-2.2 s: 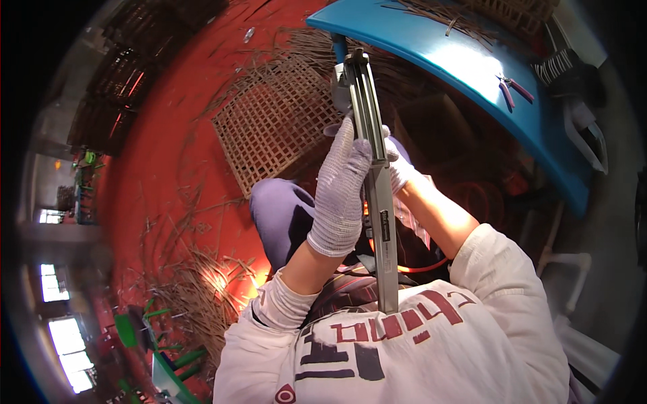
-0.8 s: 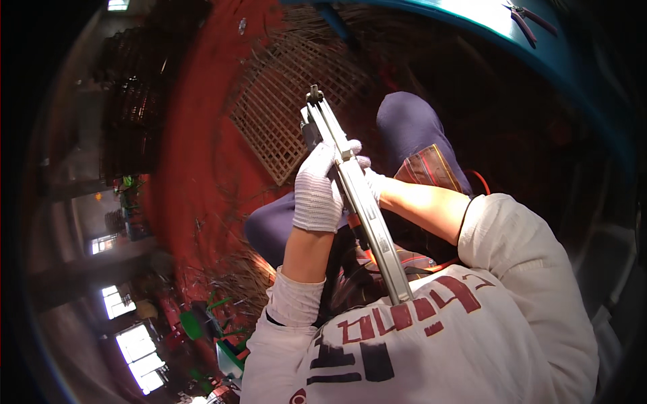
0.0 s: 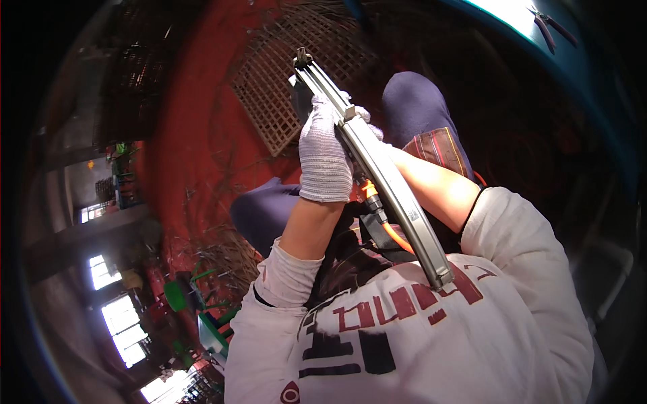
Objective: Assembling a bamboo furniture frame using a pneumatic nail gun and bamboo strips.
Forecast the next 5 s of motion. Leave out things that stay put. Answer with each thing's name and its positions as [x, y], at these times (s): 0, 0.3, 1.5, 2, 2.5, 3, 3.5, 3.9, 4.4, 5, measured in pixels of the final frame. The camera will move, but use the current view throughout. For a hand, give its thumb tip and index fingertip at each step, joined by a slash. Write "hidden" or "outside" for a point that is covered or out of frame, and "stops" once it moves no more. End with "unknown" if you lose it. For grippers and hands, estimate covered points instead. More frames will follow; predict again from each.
grey pneumatic nail gun: [349, 131] [302, 144] [245, 174] [239, 170] [262, 168] [284, 153] [301, 162] [324, 165] [332, 168] [335, 181]
left hand: [316, 95]/[343, 97] [250, 112]/[280, 109] [225, 166]/[238, 162] [221, 170]/[236, 164] [242, 144]/[254, 144] [285, 145]/[290, 148] [302, 151]/[309, 149] [327, 153]/[331, 158] [337, 157]/[341, 164] [335, 170]/[340, 172]
right hand: [337, 111]/[325, 109] [349, 93]/[335, 113] [373, 193]/[372, 193] [378, 187]/[379, 185] [365, 158]/[364, 151] [337, 179]/[329, 164] [378, 172]/[373, 160] [380, 167]/[375, 159] [380, 172]/[375, 161] [371, 157]/[366, 145]

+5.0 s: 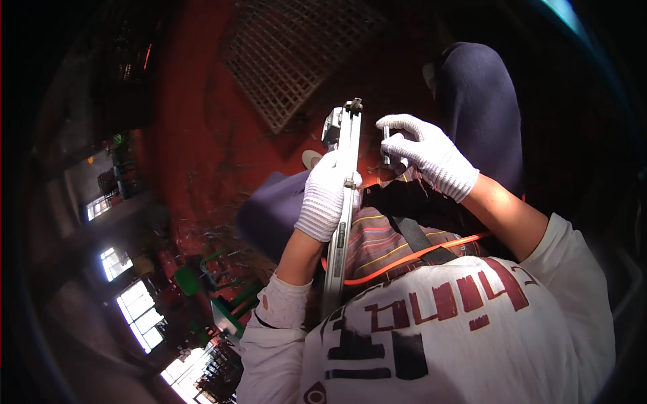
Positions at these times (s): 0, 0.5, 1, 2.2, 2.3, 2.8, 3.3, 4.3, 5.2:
grey pneumatic nail gun: [346, 172] [354, 174] [352, 178] [308, 182] [308, 181] [300, 180] [294, 191] [339, 175] [319, 184]
short strip of metal staples: [386, 143] [357, 134] [353, 132] hidden hidden hidden hidden hidden hidden
left hand: [345, 159]/[352, 160] [358, 164]/[363, 157] [355, 168]/[361, 164] [300, 161]/[310, 163] [300, 163]/[312, 164] [283, 174]/[297, 163] [278, 182]/[290, 173] [334, 151]/[340, 154] [316, 155]/[316, 158]
right hand: [388, 146]/[380, 130] [357, 138]/[362, 125] [355, 136]/[357, 115] [417, 206]/[416, 196] [414, 224]/[413, 215] [424, 214]/[426, 209] [427, 224]/[434, 226] [409, 203]/[418, 199] unknown

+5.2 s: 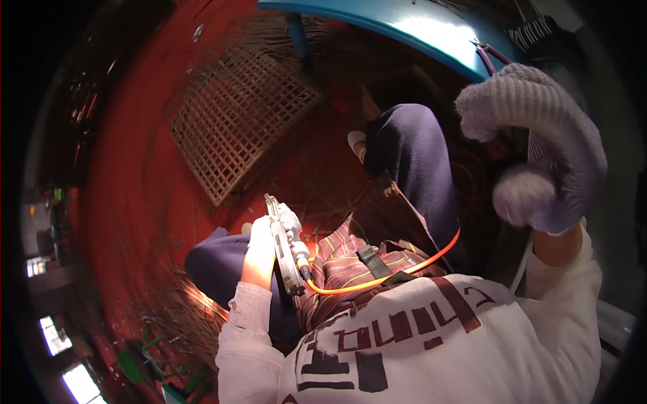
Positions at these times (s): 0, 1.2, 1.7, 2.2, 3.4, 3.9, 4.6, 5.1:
grey pneumatic nail gun: [284, 240] [318, 238] [320, 226] [320, 207] [351, 179] [344, 192] [338, 181] [338, 185]
left hand: [280, 214]/[281, 216] [314, 211]/[319, 209] [313, 197]/[316, 196] [317, 193]/[321, 191] [355, 181]/[355, 169] [344, 182]/[348, 172] [334, 183]/[339, 179] [340, 182]/[343, 174]
right hand: [498, 214]/[482, 105] [616, 153]/[613, 146] [541, 108]/[541, 107] [528, 93]/[529, 92] [537, 117]/[540, 113] [539, 118]/[542, 115] [543, 100]/[543, 96] [534, 95]/[534, 94]

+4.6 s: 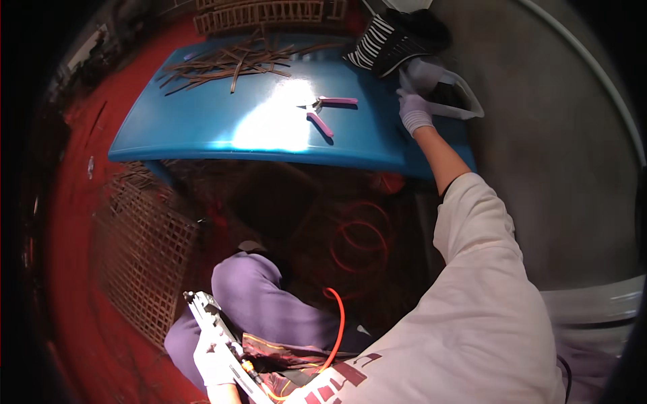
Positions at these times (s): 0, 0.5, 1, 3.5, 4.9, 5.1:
grey pneumatic nail gun: [219, 331] [220, 337] [224, 344] [244, 352] [234, 353] [231, 354]
left hand: [217, 336]/[220, 328] [219, 335]/[219, 324] [221, 338]/[222, 327] [231, 342]/[237, 339] [252, 365]/[224, 339] [236, 361]/[225, 340]
right hand: [402, 100]/[401, 94] [390, 100]/[391, 97] [388, 109]/[388, 106] [246, 348]/[250, 348] [239, 326]/[236, 325] [238, 316]/[234, 307]

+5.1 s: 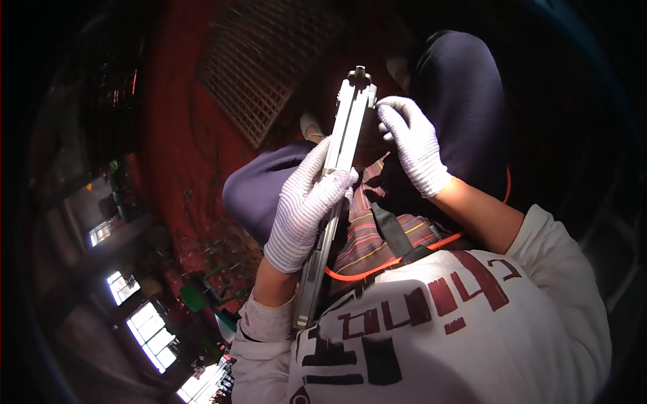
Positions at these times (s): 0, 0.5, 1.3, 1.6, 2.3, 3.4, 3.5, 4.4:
grey pneumatic nail gun: [341, 162] [327, 167] [338, 160] [309, 150] [283, 171] [287, 180] stops
left hand: [343, 172]/[341, 140] [294, 145]/[337, 138] [274, 142]/[343, 139] [209, 162]/[308, 131] [243, 200]/[277, 175] [263, 203]/[307, 206] [276, 197]/[310, 205] [313, 199]/[324, 204]
right hand: [375, 117]/[375, 106] [334, 153]/[346, 65] [350, 82]/[354, 76] [312, 59]/[317, 55] [249, 103]/[251, 91] [246, 113]/[250, 97] [247, 114]/[250, 98] [249, 117]/[250, 110]

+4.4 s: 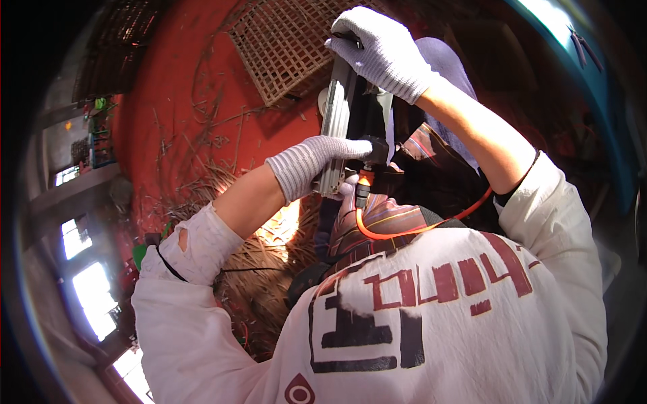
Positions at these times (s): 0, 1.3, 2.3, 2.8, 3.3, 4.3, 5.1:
left hand: [366, 145]/[365, 158] [374, 132]/[369, 143] [371, 131]/[366, 143] [368, 119]/[366, 138] [358, 158]/[357, 170] [325, 126]/[354, 158] [332, 128]/[352, 148]

